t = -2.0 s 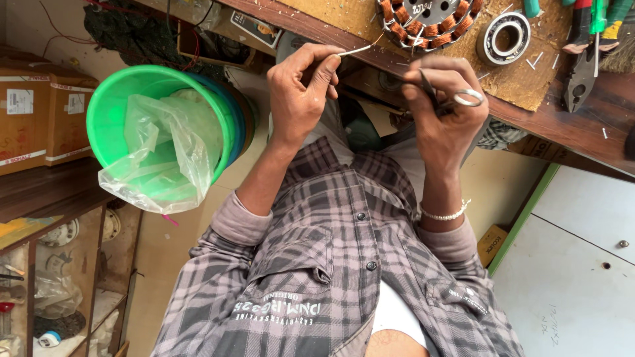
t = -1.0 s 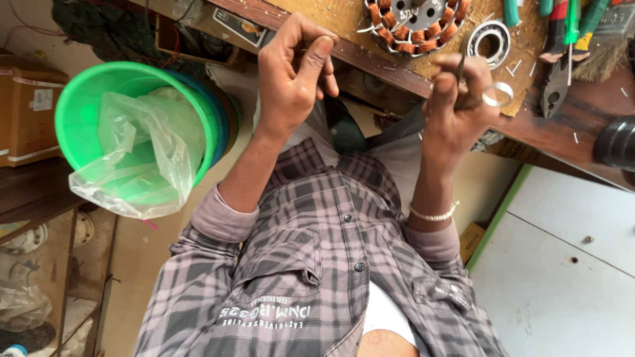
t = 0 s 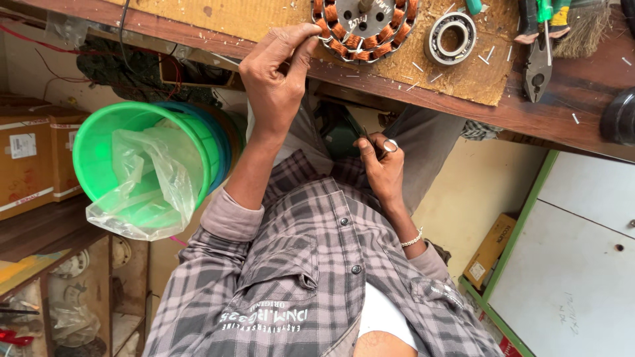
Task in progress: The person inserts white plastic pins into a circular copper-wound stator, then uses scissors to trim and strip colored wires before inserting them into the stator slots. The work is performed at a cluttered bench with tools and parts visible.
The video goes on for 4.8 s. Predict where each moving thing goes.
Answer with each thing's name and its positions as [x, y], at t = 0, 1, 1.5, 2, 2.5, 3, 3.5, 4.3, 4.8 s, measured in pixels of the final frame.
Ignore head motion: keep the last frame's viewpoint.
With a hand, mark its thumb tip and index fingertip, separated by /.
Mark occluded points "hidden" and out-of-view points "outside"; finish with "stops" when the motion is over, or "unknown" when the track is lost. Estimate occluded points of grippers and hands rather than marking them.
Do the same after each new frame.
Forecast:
small metal scissors: [377, 147] [384, 145] [389, 148] [393, 137] [377, 140] [375, 143] [330, 98] [323, 76] [321, 105]
circular copper-wound stator: [364, 17] [372, 29] [370, 30] [364, 26] stops
left hand: [315, 39]/[315, 27] [331, 39]/[331, 27] [314, 36]/[323, 31] [312, 37]/[330, 18] [297, 59]/[296, 49] [289, 45]/[290, 32] [300, 84]/[303, 90] [293, 85]/[294, 94] [274, 79]/[278, 79]
right hand: [361, 138]/[358, 145] [369, 136]/[365, 145] [375, 141]/[370, 147] [380, 138]/[379, 127] [376, 144]/[372, 136] [371, 144]/[369, 140] [333, 97]/[333, 87] [326, 85]/[317, 69] [323, 110]/[319, 97]

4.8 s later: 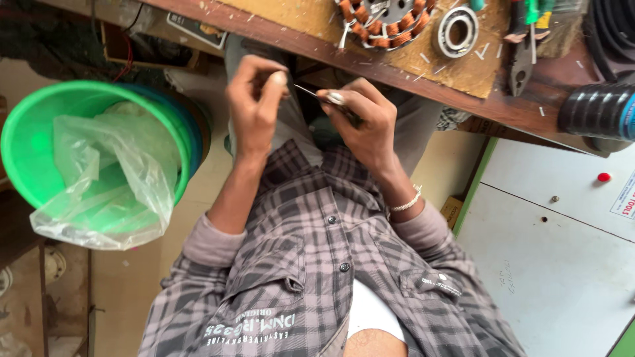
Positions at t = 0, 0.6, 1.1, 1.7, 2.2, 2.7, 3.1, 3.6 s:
small metal scissors: [327, 99] [384, 138] [367, 105] [383, 99] [383, 106] [464, 94] [404, 58] [381, 32]
left hand: [280, 69]/[283, 69] [346, 31]/[337, 25] [330, 79]/[326, 75] [322, 74]/[325, 67] [318, 76]/[318, 73] [313, 85]/[288, 48] [326, 85]/[277, 42] [301, 42]/outside
right hand: [329, 104]/[327, 90] [376, 140]/[378, 134] [361, 107]/[366, 95] [372, 100]/[376, 92] [378, 108]/[381, 103] [432, 78]/[438, 71] [382, 55]/[382, 32] [350, 34]/[351, 16]

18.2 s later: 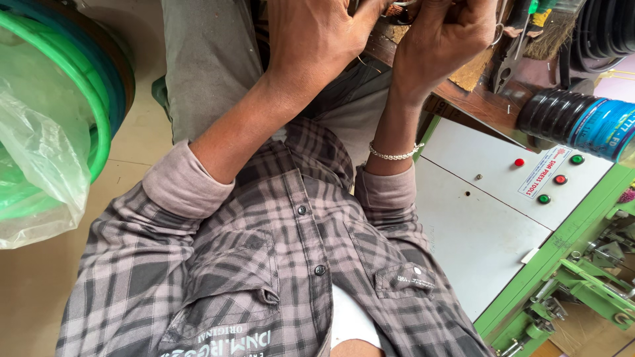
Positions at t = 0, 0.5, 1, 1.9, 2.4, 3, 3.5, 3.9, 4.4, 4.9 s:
right hand: outside outside outside outside outside outside [477, 4]/outside [472, 0]/[481, 6] [431, 59]/outside [428, 39]/outside

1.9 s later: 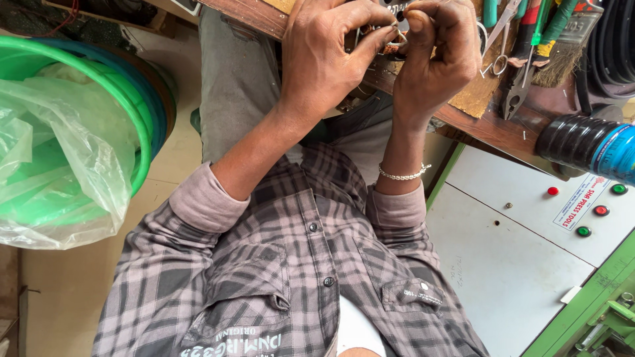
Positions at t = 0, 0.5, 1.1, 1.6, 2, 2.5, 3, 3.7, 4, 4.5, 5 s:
circular copper-wound stator: [394, 20] [389, 25] [393, 28] [401, 27] [404, 31] [409, 29] [420, 28] [419, 24] [418, 21] stops
left hand: [396, 31]/[387, 20] [394, 29]/[387, 16] [396, 29]/[378, 12] [401, 24]/[397, 30] [401, 25]/[390, 32] [408, 26]/[407, 22] [414, 30]/[417, 19] [412, 34]/[416, 26] [414, 35]/[417, 25] [413, 36]/[413, 28] [412, 43]/[414, 36]
right hand: [416, 9]/[417, 14] [414, 15]/[420, 19] [425, 17]/[427, 20] [455, 37]/[478, 10] [458, 33]/[467, 37] [424, 85]/[459, 10] [419, 68]/[459, 24] [413, 92]/[427, 51] [398, 93]/[415, 74] [433, 82]/[431, 79] [472, 50]/[457, 32]

